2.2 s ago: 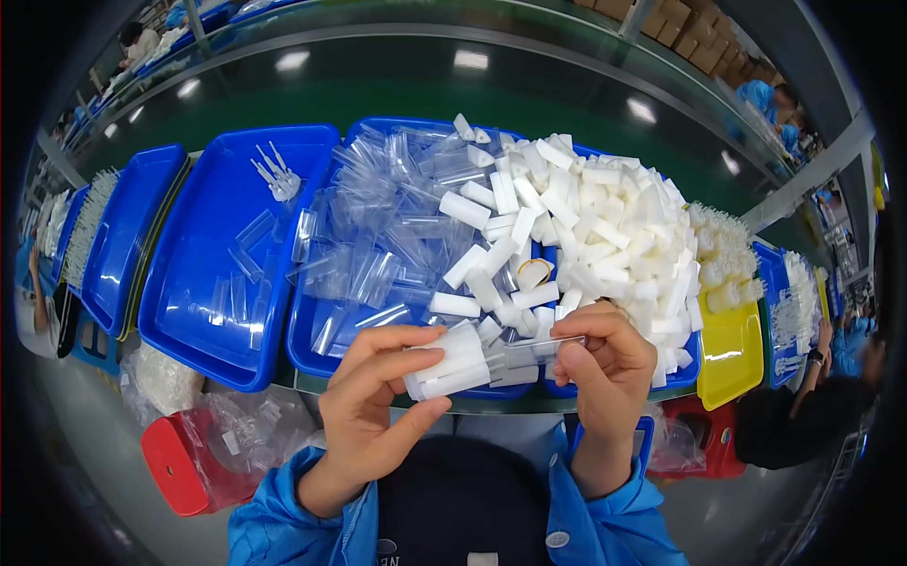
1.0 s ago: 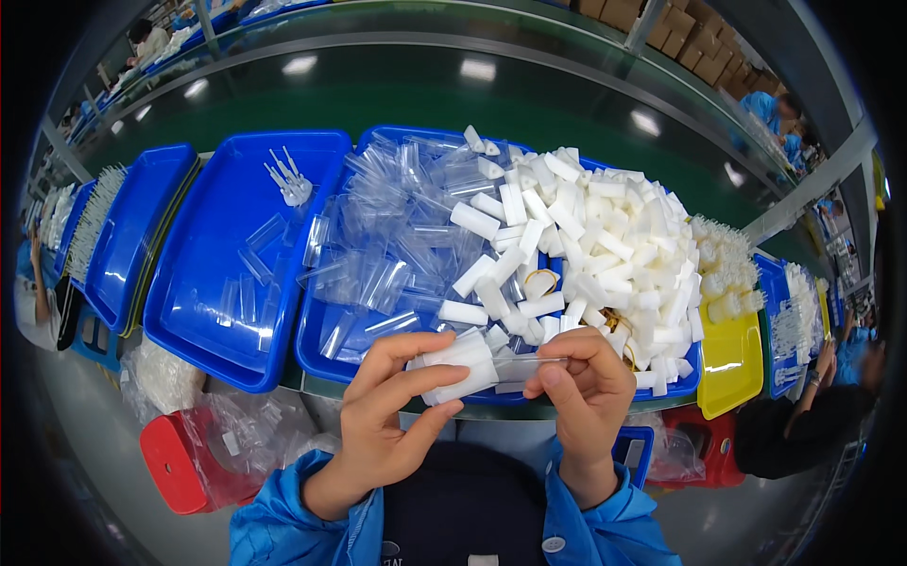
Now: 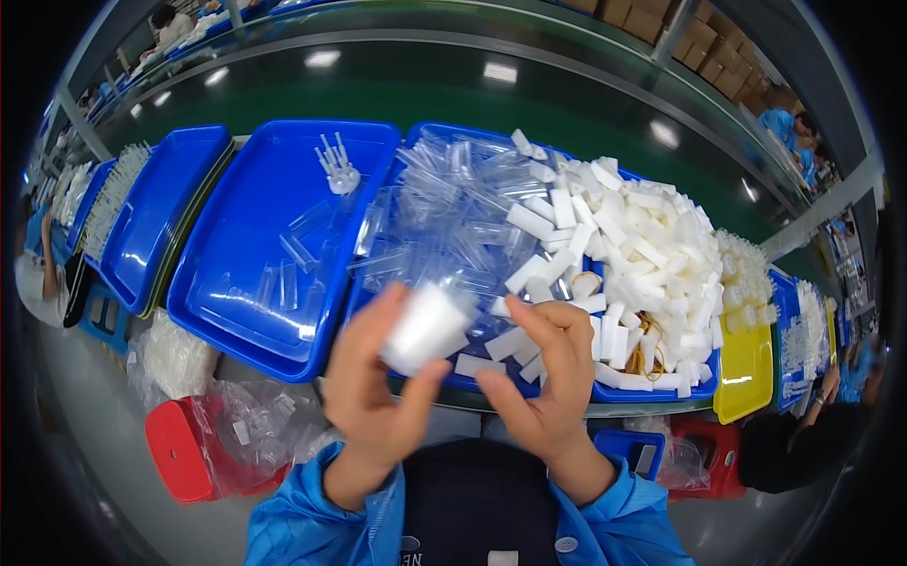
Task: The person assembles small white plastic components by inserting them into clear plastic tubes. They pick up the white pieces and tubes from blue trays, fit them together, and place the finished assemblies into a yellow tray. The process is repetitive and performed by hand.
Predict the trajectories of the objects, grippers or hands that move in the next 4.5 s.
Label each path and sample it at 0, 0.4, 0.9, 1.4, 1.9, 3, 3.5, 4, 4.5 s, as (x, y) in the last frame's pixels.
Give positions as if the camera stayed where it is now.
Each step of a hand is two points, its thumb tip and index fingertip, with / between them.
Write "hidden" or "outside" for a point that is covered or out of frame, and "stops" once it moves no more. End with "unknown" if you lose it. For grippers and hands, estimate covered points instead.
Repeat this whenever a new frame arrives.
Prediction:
round holder filled with white plastic pieces: (425, 328) (319, 303) (387, 334) (499, 365) (504, 363) (505, 365) (504, 365) (517, 358) (534, 352)
clear plastic tube: hidden hidden (510, 299) (596, 336) (581, 365) (577, 367) (568, 363) (571, 331) hidden
left hand: (442, 357)/(391, 299) (321, 335)/(289, 278) (396, 370)/(371, 323) (501, 409)/(494, 357) (506, 396)/(509, 349) (508, 394)/(515, 356) (507, 396)/(513, 365) (526, 388)/(506, 333) (528, 379)/(522, 339)
right hand: (477, 369)/(504, 315) (393, 331)/(386, 316) (516, 313)/(519, 277) (612, 338)/(612, 318) (590, 375)/(592, 346) (598, 373)/(595, 352) (587, 369)/(590, 346) (519, 379)/(602, 303) (522, 388)/(577, 325)

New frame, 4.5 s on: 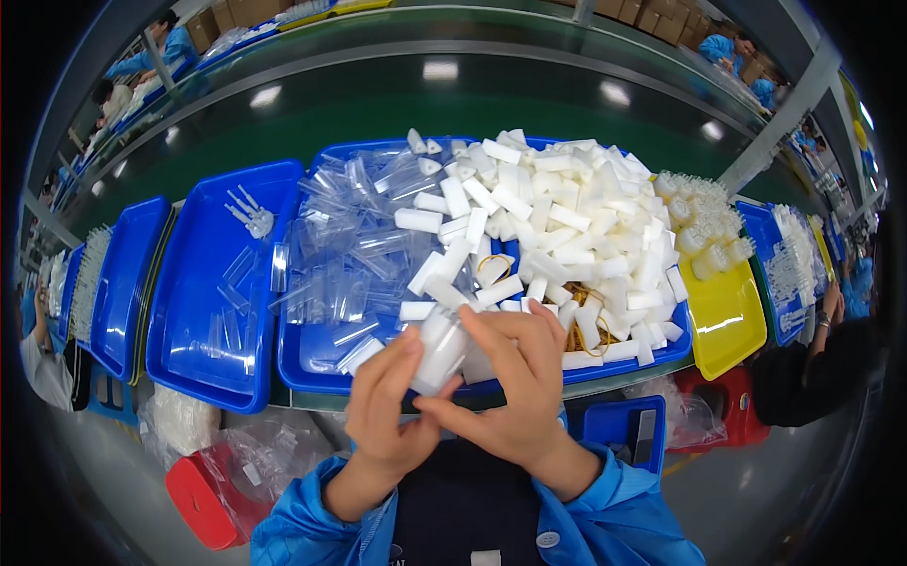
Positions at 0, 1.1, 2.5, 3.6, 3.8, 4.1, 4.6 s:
round holder filled with white plastic pieces: (439, 352) (414, 357) (395, 366) (484, 369) (480, 367) (481, 358) (527, 369)
yellow rubber band: hidden hidden (437, 352) (480, 374) (478, 375) (478, 370) (520, 378)
left hand: (451, 378)/(417, 343) (425, 390)/(394, 335) (339, 380)/(385, 330) (497, 410)/(469, 339) (490, 400)/(463, 347) (485, 396)/(494, 394) (519, 429)/(534, 430)
right hand: (438, 390)/(473, 318) (620, 296)/(633, 291) (497, 409)/(489, 411) (503, 385)/(511, 299) (500, 384)/(506, 301) (485, 403)/(489, 302) (549, 402)/(533, 308)

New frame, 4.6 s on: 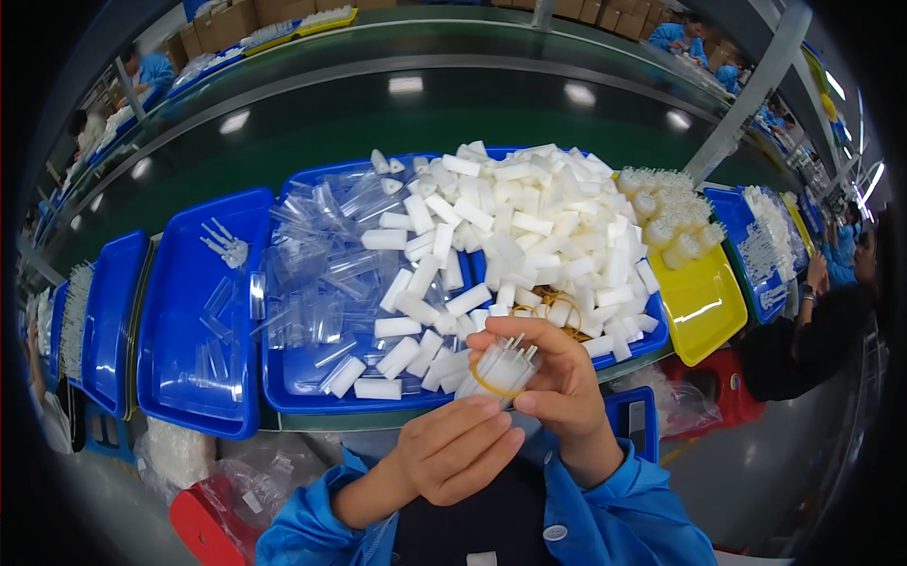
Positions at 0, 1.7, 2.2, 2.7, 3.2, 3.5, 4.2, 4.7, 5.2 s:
white round holder with prongs: (230, 249) (230, 249) (239, 249) (217, 279) (238, 356) (432, 389) (457, 400) (442, 392) (426, 385)
white plastic wedge piece: hidden hidden hidden (514, 248) (567, 290) (529, 360) (489, 389) (459, 393) (447, 390)
white plastic wedge piece: hidden hidden hidden hidden hidden hidden hidden (521, 279) (508, 332)
right hand: (522, 405)/(497, 315) (732, 262)/(739, 246) (679, 224)/(675, 188) (520, 249)/(516, 228) (588, 294)/(589, 275) (554, 360)/(557, 349) (511, 398)/(508, 374) (527, 298)/(531, 278) (530, 333)/(520, 308)

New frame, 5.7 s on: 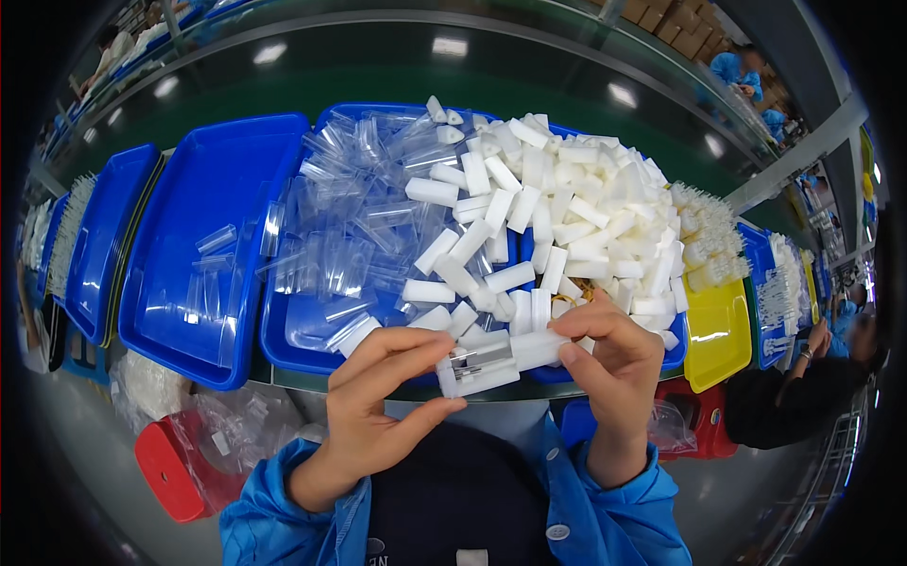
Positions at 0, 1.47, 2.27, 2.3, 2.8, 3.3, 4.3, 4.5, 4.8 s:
white round holder with prongs: (471, 369) (471, 357) (446, 339) (448, 339) (441, 342) (450, 351) (466, 356) (469, 351) (460, 336)
white plastic wedge piece: hidden (561, 264) (613, 291) (612, 293) (571, 319) (539, 343) hidden hidden hidden
white plastic wedge piece: hidden hidden hidden hidden hidden hidden (602, 282) (601, 260) (580, 263)
left hand: (453, 401)/(444, 341) (456, 387)/(451, 340) (433, 370)/(415, 310) (436, 372)/(419, 311) (426, 373)/(412, 314) (437, 384)/(427, 323) (444, 385)/(440, 330) (440, 380)/(438, 330) (436, 371)/(426, 311)
right hand: (560, 354)/(560, 334) (548, 274)/(562, 247) (592, 288)/(594, 275) (591, 291)/(594, 278) (565, 329)/(569, 315) (543, 357)/(548, 341) (583, 299)/(591, 276) (596, 271)/(602, 249) (585, 271)/(589, 257)

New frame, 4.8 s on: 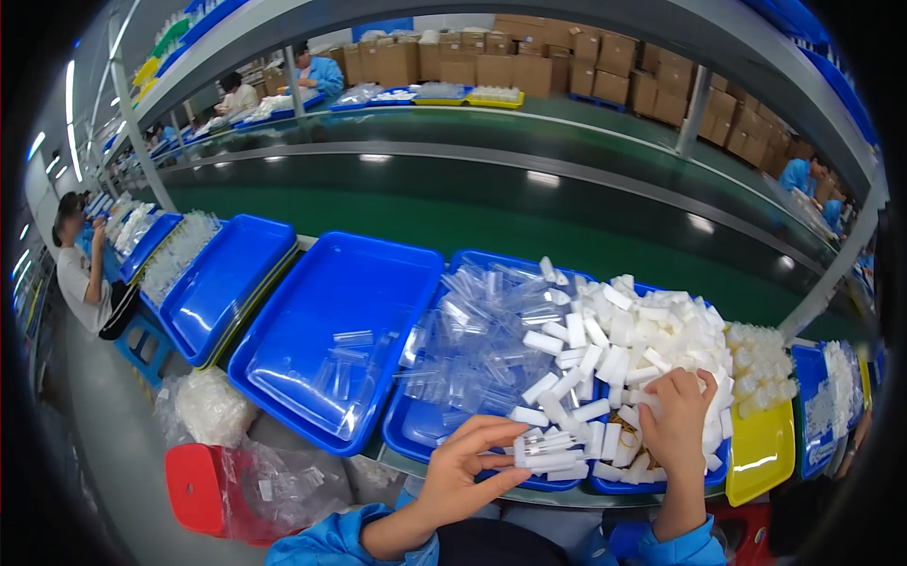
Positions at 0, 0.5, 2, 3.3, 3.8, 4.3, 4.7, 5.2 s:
white round holder with prongs: (543, 451) (545, 450) (550, 453) (548, 459) (558, 465) (517, 436) (527, 442) (539, 453)
white plastic wedge piece: (646, 400) (653, 393) (654, 439) (603, 464) (574, 464) hidden hidden hidden
white plastic wedge piece: hidden hidden hidden hidden hidden (612, 471) (625, 469) (615, 451)
left hand: (525, 472)/(528, 427) (527, 471)/(530, 427) (531, 473)/(537, 432) (529, 483)/(536, 433) (535, 486)/(543, 436) (503, 462)/(498, 408) (512, 469)/(507, 416) (525, 481)/(522, 428)
right hand: (649, 407)/(654, 395) (652, 403)/(661, 392) (654, 449)/(656, 438) (609, 476)/(615, 456) (599, 470)/(607, 453) (609, 477)/(618, 458) (610, 469)/(622, 461) (629, 455)/(645, 447)

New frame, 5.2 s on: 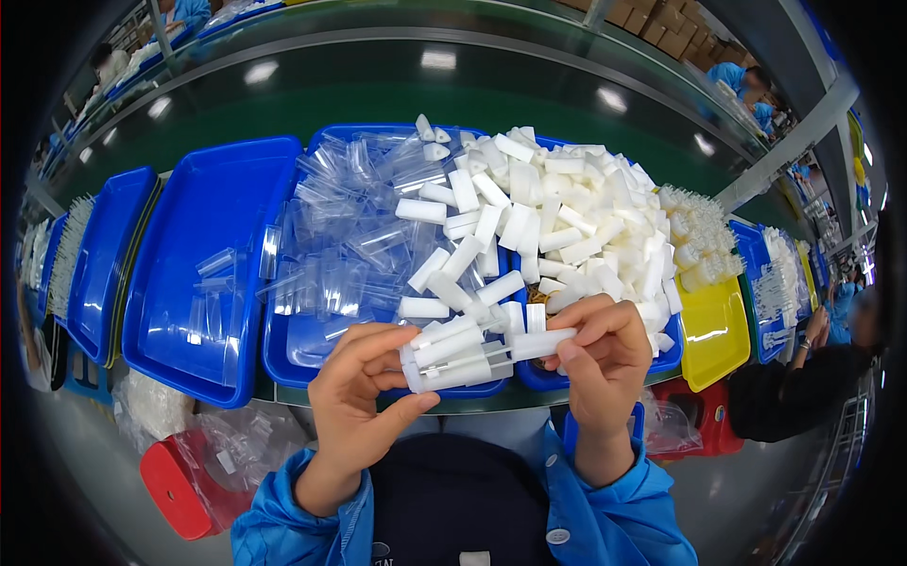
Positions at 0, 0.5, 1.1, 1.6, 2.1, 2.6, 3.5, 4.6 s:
white round holder with prongs: (444, 358) (442, 361) (466, 368) (453, 365) (281, 319) (283, 326) (350, 339) (429, 358)
white plastic wedge piece: (543, 344) (513, 354) (484, 358) hidden hidden hidden hidden hidden
clear plastic tube: hidden hidden hidden hidden hidden (394, 296) (512, 305) (511, 352)
left hand: (437, 396)/(413, 330) (434, 395)/(413, 329) (450, 403)/(436, 333) (446, 402)/(427, 335) (269, 353)/(244, 303) (283, 361)/(255, 313) (357, 375)/(328, 323) (427, 392)/(417, 340)
right hand: (562, 347)/(581, 335) (536, 361)/(542, 340) (521, 374)/(521, 354) (492, 384)/(487, 365) (424, 313)/(418, 290) (400, 306)/(398, 276) (524, 333)/(532, 281) (530, 348)/(527, 330)

